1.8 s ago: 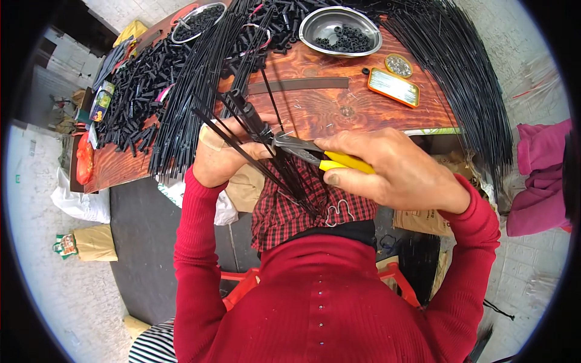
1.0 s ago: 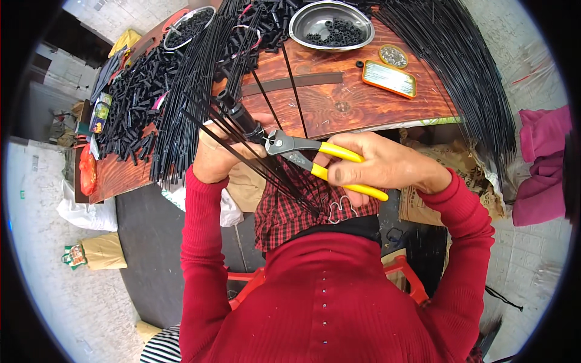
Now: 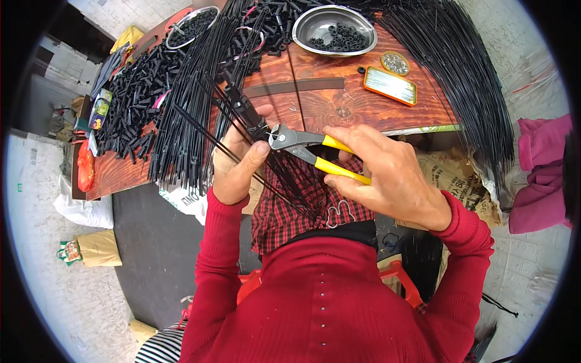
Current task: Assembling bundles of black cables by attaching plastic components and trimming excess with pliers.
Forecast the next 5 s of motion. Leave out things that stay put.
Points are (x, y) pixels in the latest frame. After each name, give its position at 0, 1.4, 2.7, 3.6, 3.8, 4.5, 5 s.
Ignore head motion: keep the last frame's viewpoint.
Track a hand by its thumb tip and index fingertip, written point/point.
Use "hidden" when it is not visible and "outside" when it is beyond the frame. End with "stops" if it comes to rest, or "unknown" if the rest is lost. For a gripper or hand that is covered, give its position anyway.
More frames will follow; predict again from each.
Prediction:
black umbrella rib bundle with plastic hub: (265, 143) (265, 149) (267, 146) (260, 144) (257, 144) stops
yellow-handled cutting pliers: (320, 152) (313, 174) (322, 153) (313, 154) (306, 156) stops
left hand: (269, 146)/(261, 107) (263, 155)/(264, 125) (270, 151)/(272, 121) (261, 149)/(264, 119) (256, 149)/(261, 118) (250, 144)/(252, 117) (249, 147)/(255, 117)
right hand: (338, 181)/(336, 131) (337, 157)/(323, 207) (349, 165)/(331, 164) (346, 178)/(338, 165) (335, 177)/(331, 163) (320, 179)/(317, 161) (322, 165)/(325, 158)

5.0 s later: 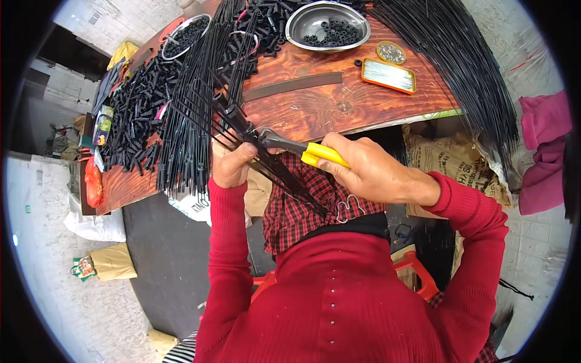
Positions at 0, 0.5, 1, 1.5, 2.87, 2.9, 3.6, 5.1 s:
black umbrella rib bundle with plastic hub: (257, 145) (258, 140) (259, 141) (269, 141) (272, 140) (271, 137) (269, 139) (259, 131)
yellow-handled cutting pliers: (307, 152) (309, 151) (311, 148) (322, 144) (314, 133) (316, 132) (321, 143) (319, 114)
left hand: (253, 149)/(256, 119) (263, 142)/(256, 110) (263, 141)/(258, 113) (276, 146)/(269, 118) (280, 141)/(271, 113) (280, 140)/(271, 112) (277, 140)/(267, 112) (257, 126)/(262, 104)
right hand: (326, 161)/(328, 153) (327, 167)/(332, 155) (334, 159)/(336, 154) (345, 156)/(350, 147) (356, 148)/(357, 139) (355, 146)/(355, 138) (337, 155)/(340, 161) (334, 133)/(323, 130)

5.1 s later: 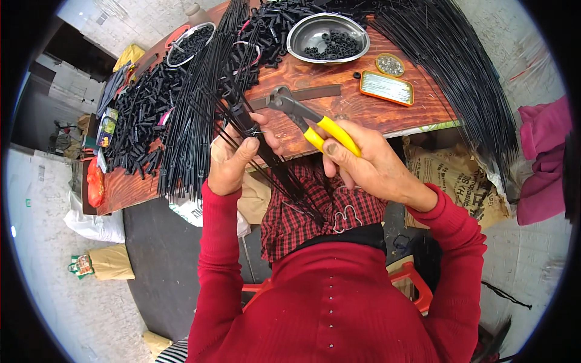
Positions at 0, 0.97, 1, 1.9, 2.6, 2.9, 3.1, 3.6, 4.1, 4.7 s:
black umbrella rib bundle with plastic hub: (258, 142) (269, 143) (270, 143) (268, 146) (265, 144) (260, 144) (258, 144) (257, 143) (256, 149) (254, 157)
yellow-handled cutting pliers: (314, 128) (294, 110) (294, 110) (323, 149) (314, 155) (303, 160) (302, 160) (296, 160) (305, 159) (312, 138)
left hand: (256, 138)/(262, 116) (272, 141)/(277, 125) (273, 141)/(277, 125) (274, 143)/(276, 128) (270, 141)/(271, 127) (263, 143)/(262, 128) (262, 143)/(259, 128) (259, 142)/(257, 129) (261, 148)/(260, 136) (258, 158)/(260, 145)
right hand: (328, 146)/(318, 143) (305, 132)/(293, 115) (307, 132)/(296, 115) (348, 166)/(331, 154) (329, 169)/(317, 156) (313, 174)/(303, 156) (319, 171)/(303, 151) (307, 174)/(297, 152) (326, 171)/(308, 151) (325, 154)/(311, 138)

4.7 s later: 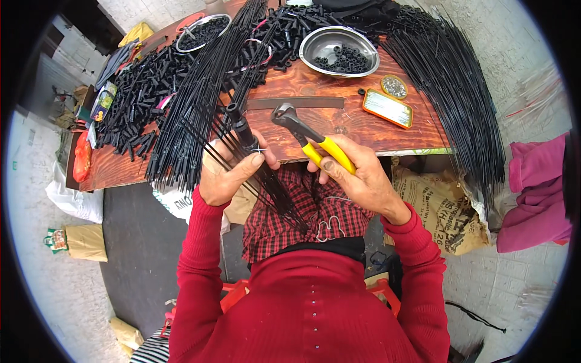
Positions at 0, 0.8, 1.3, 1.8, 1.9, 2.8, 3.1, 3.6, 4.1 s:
black umbrella rib bundle with plastic hub: (255, 154) (267, 153) (269, 152) (272, 154) (272, 154) (272, 167) (272, 173) (274, 169) (269, 157)
yellow-handled cutting pliers: (315, 144) (324, 153) (325, 153) (329, 153) (330, 153) (332, 168) (333, 172) (327, 186) (312, 175)
left hand: (260, 156)/(263, 144) (272, 151)/(274, 136) (281, 150)/(279, 136) (283, 152)/(281, 136) (281, 153)/(279, 136) (284, 173)/(290, 144) (281, 177)/(285, 146) (277, 171)/(287, 151) (271, 155)/(280, 139)
right hand: (326, 162)/(315, 144) (355, 162)/(329, 139) (360, 161)/(329, 133) (365, 159)/(334, 135) (361, 159)/(335, 138) (344, 180)/(336, 174) (349, 184)/(341, 184) (344, 190)/(329, 210) (330, 178)/(312, 198)

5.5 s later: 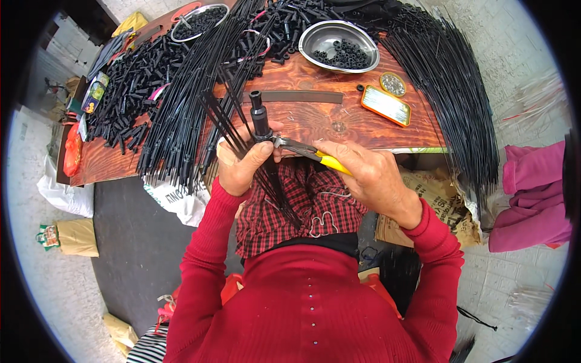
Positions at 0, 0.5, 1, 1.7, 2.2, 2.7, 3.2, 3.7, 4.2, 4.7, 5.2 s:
black umbrella rib bundle with plastic hub: (264, 149) (265, 154) (274, 155) (274, 155) (272, 154) (273, 141) (273, 136) (273, 134) (268, 132) stops
yellow-handled cutting pliers: (320, 156) (321, 168) (328, 170) (324, 173) (323, 178) (325, 170) (366, 141) (388, 103) (390, 80) (386, 80) (384, 82)
left hand: (270, 145)/(277, 127) (277, 153)/(283, 134) (280, 155)/(287, 134) (280, 155)/(289, 136) (275, 154)/(289, 138) (275, 132)/(290, 118) (272, 130)/(285, 119) (277, 128)/(284, 119) (268, 127)/(273, 121) stops
right hand: (343, 164)/(323, 141) (337, 201)/(332, 176) (353, 157)/(343, 209) (347, 159)/(322, 211) (350, 162)/(333, 218) (342, 183)/(332, 183) (359, 164)/(350, 156) (396, 111)/(398, 107) (398, 90)/(401, 91) (394, 90)/(396, 87) (399, 88)/(399, 83)

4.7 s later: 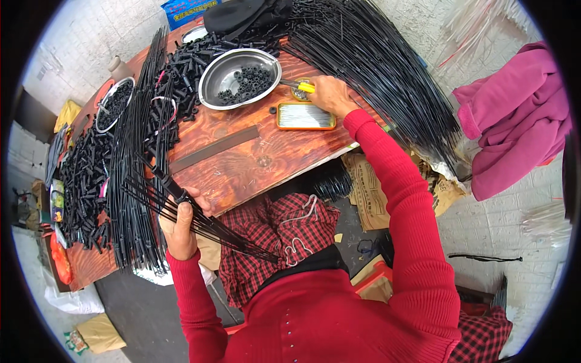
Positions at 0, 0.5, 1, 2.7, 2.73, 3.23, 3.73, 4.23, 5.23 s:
yellow-handled cutting pliers: (301, 86) (299, 90) (305, 92) (232, 224) (232, 225) (245, 178) (234, 207) (222, 168) (223, 166)
left hand: (185, 203)/(194, 193) (185, 199)/(194, 190) (191, 205)/(201, 196) (210, 204)/(204, 185) (210, 204)/(204, 185) (205, 204)/(200, 189) (209, 199)/(203, 187) (195, 205)/(196, 175) (204, 207)/(199, 176)
right hand: (312, 92)/(314, 88) (316, 89)/(314, 84) (321, 87)/(320, 82) (223, 206)/(220, 201) (222, 206)/(219, 201) (224, 200)/(221, 192) (226, 203)/(221, 194) (205, 189)/(205, 189) (203, 189)/(199, 188)

